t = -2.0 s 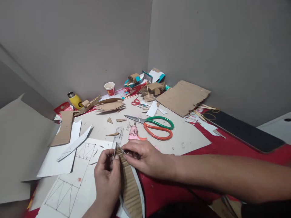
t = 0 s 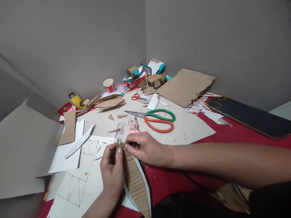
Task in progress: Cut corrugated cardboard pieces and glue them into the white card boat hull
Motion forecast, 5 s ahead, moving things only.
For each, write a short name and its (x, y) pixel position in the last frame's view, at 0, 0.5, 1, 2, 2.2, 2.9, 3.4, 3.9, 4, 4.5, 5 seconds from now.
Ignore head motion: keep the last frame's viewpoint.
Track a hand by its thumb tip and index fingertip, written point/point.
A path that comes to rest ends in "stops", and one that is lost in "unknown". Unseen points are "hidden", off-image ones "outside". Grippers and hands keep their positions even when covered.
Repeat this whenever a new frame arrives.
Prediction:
white card boat hull: (136, 182) (135, 177) (135, 178) (134, 181) (134, 181) (133, 180) (124, 173) (111, 160) (105, 160) (104, 160) (106, 156)
leaf-shaped corrugated cardboard piece: (136, 181) (135, 176) (135, 178) (135, 180) (134, 180) (133, 179) (124, 171) (111, 160) (105, 159) (104, 159) (107, 155)
left hand: (121, 148)/(121, 145) (117, 146)/(120, 146) (118, 146)/(118, 140) (118, 143)/(118, 143) (118, 142)/(118, 143) (116, 143)/(115, 144) (104, 138)/(103, 140) (86, 137)/(84, 140) (78, 138)/(77, 142) (78, 140)/(76, 143) (81, 141)/(80, 143)
right hand: (127, 146)/(130, 151) (128, 145)/(134, 152) (128, 146)/(134, 152) (126, 149)/(127, 152) (124, 150)/(124, 151) (128, 154)/(122, 150) (128, 156)/(122, 154) (125, 150)/(122, 147) (122, 154)/(126, 161) (128, 174)/(124, 170) (132, 166)/(132, 165)

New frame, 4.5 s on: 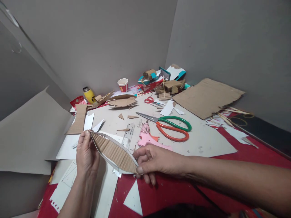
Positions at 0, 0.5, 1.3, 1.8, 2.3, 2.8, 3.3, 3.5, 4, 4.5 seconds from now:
white card boat hull: (114, 155) (117, 152) (119, 139) stops
leaf-shaped corrugated cardboard piece: (115, 154) (117, 151) (120, 139) stops
left hand: (90, 131)/(88, 133) (94, 132)/(92, 134) (87, 138)/(88, 138) (84, 140)/(86, 141) (82, 139)/(86, 138) (85, 144)/(82, 140) (83, 143)/(81, 139) stops
right hand: (138, 173)/(133, 169) (141, 167)/(141, 166) (143, 136)/(141, 135) (139, 133)/(136, 131) (139, 132)/(136, 131) (141, 130)/(138, 128) (142, 129)/(137, 128) (142, 130)/(137, 128) (142, 131)/(137, 127) (143, 132)/(137, 131)

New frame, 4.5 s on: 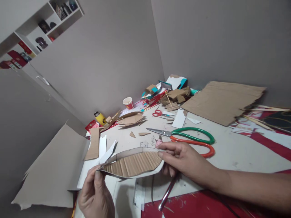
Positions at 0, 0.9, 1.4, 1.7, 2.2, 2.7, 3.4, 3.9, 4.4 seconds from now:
white card boat hull: (131, 163) (121, 155) (144, 167) (136, 165) (133, 164) (132, 163) (123, 155) (124, 155) (129, 155)
leaf-shaped corrugated cardboard piece: (132, 164) (123, 154) (144, 169) (135, 167) (131, 162) (129, 161) (125, 157) (126, 157) (130, 156)
left hand: (98, 170)/(97, 169) (97, 158)/(98, 159) (116, 167)/(115, 167) (117, 165)/(117, 164) (118, 158)/(117, 157) (117, 158)/(116, 158) (100, 157)/(98, 159) (99, 167)/(94, 167) (111, 172)/(108, 171)
right hand: (155, 154)/(150, 153) (165, 132)/(164, 138) (165, 151)/(172, 165) (144, 171)/(139, 175) (136, 166)/(135, 166) (133, 161)/(134, 163) (149, 129)/(157, 136) (144, 151)/(142, 153) (144, 145)/(144, 144)

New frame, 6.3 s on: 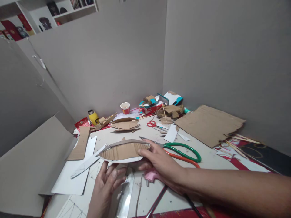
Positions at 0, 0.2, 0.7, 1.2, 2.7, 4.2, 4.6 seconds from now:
white card boat hull: (124, 151) (119, 164) (118, 176) (120, 183) (92, 155) (92, 159) (104, 163)
leaf-shaped corrugated cardboard piece: (124, 151) (119, 162) (119, 174) (120, 183) (96, 158) (101, 163) (125, 141)
left hand: (115, 165)/(113, 157) (110, 164)/(106, 155) (112, 166)/(106, 156) (112, 167)/(110, 163) (78, 150)/(87, 139) (85, 146)/(95, 142) (98, 151)/(97, 146)
right hand: (136, 150)/(134, 143) (129, 168)/(127, 156) (129, 181)/(119, 169) (117, 170)/(111, 160) (118, 162)/(113, 158) (129, 178)/(123, 180) (140, 151)/(136, 155)

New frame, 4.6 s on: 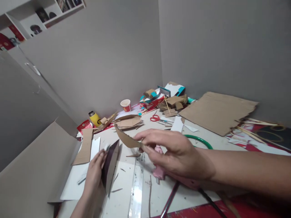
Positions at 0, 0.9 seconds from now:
white card boat hull: (110, 165) (102, 159)
leaf-shaped corrugated cardboard piece: (129, 140) (115, 168)
left hand: (102, 153)/(101, 148) (116, 160)/(117, 158)
right hand: (146, 149)/(142, 154) (181, 159)/(182, 157)

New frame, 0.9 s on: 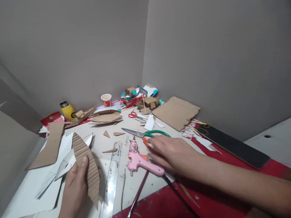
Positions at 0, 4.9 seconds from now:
leaf-shaped corrugated cardboard piece: (88, 168) (97, 195)
left hand: (90, 158)/(92, 155) (82, 173)/(95, 164)

